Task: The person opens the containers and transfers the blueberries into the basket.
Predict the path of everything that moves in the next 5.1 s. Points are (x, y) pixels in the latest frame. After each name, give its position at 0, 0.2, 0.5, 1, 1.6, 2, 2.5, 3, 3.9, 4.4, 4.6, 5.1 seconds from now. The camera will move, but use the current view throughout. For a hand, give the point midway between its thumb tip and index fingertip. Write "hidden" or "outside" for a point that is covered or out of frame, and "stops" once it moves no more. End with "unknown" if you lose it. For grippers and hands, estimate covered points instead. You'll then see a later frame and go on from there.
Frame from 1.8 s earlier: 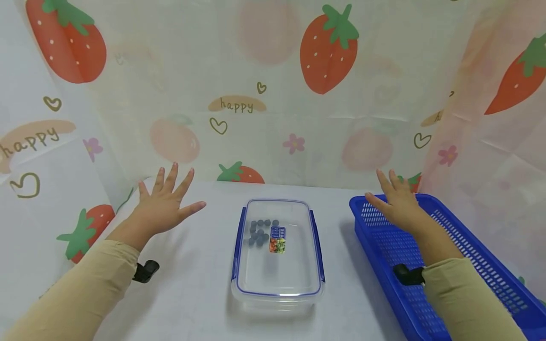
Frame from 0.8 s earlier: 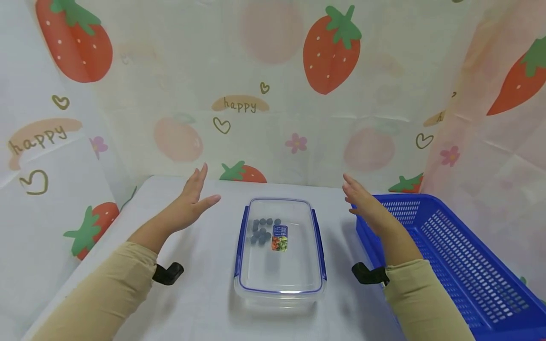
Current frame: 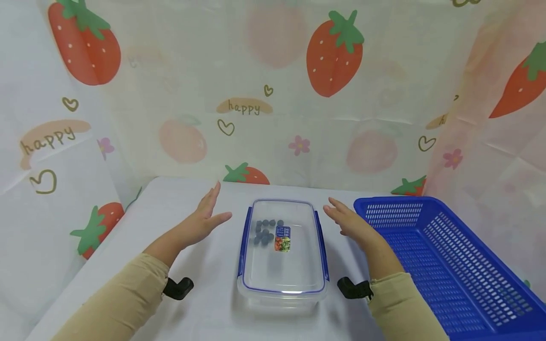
left hand: (226, 196) (230, 202) (234, 209) (239, 222) (245, 228) (245, 229) (244, 228) (243, 229) (237, 233) (243, 226) (247, 228) (249, 231)
right hand: (319, 200) (318, 208) (316, 215) (312, 223) (312, 225) stops

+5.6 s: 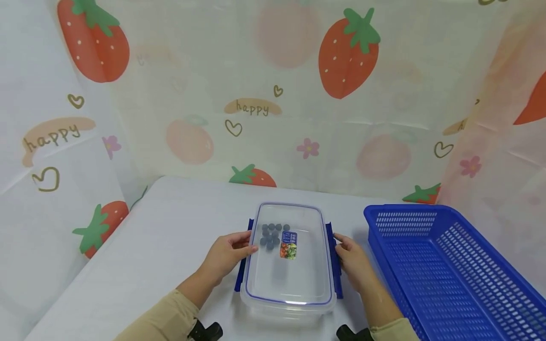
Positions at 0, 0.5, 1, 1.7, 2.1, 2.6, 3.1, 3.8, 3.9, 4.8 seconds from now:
clear plastic lid with blue rim and sticker: (289, 251) (296, 251) (296, 251) (297, 251) (296, 251) (298, 252) (298, 251) (299, 248) stops

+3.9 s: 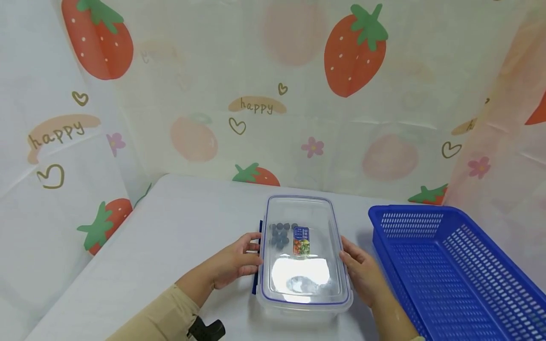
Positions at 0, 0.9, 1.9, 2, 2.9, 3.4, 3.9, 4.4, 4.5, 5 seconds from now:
clear plastic lid with blue rim and sticker: (302, 247) (304, 245) (263, 221) (254, 220) (192, 233) (177, 251) (183, 256) stops
left hand: (263, 241) (265, 238) (224, 220) (217, 218) (160, 235) (146, 248) (154, 254) (156, 252) (156, 251) (151, 249)
right hand: (331, 239) (334, 235) (300, 218) (293, 220) (231, 234) (214, 258) (218, 262) (219, 263) (218, 263) (215, 255)

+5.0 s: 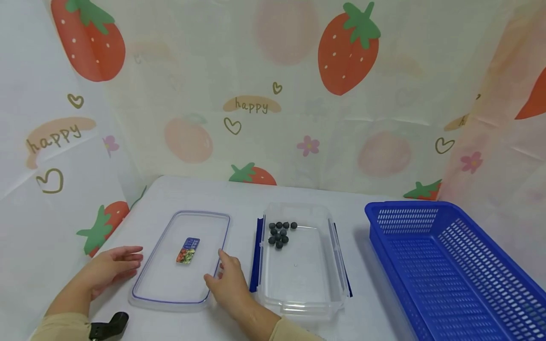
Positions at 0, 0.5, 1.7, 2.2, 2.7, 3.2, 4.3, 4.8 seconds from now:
left hand: (149, 250) (152, 226) (230, 193) (265, 239) (276, 266) (271, 266) unknown
right hand: (213, 255) (220, 222) (310, 182) (315, 185) (311, 186) (311, 185) (301, 183) (276, 196)

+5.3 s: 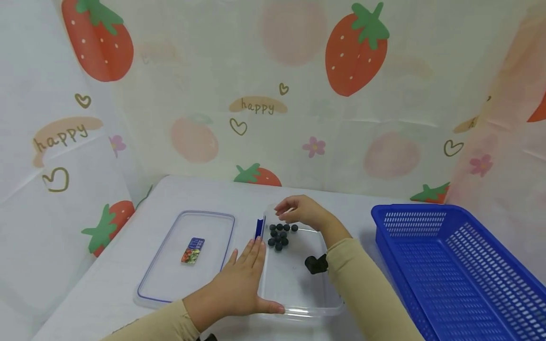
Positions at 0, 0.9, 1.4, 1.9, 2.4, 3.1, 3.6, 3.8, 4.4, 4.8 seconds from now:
blueberry: (282, 234) (282, 234) (286, 237) (285, 229) (283, 218) (342, 187) (393, 191) (412, 197) (423, 221) (409, 232)
right hand: (274, 211) (280, 231) (283, 234) (281, 226) (279, 215) (332, 187) (380, 190) (398, 197) (409, 218) (408, 219)

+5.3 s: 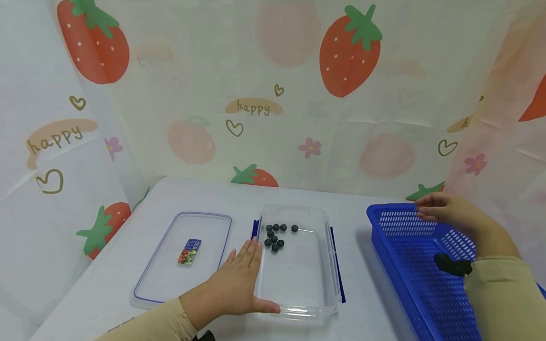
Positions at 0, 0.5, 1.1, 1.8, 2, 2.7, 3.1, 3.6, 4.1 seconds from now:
right hand: (403, 206) (371, 191) (324, 190) (285, 203) (279, 208) (277, 226) (279, 234) (278, 240) (280, 241)

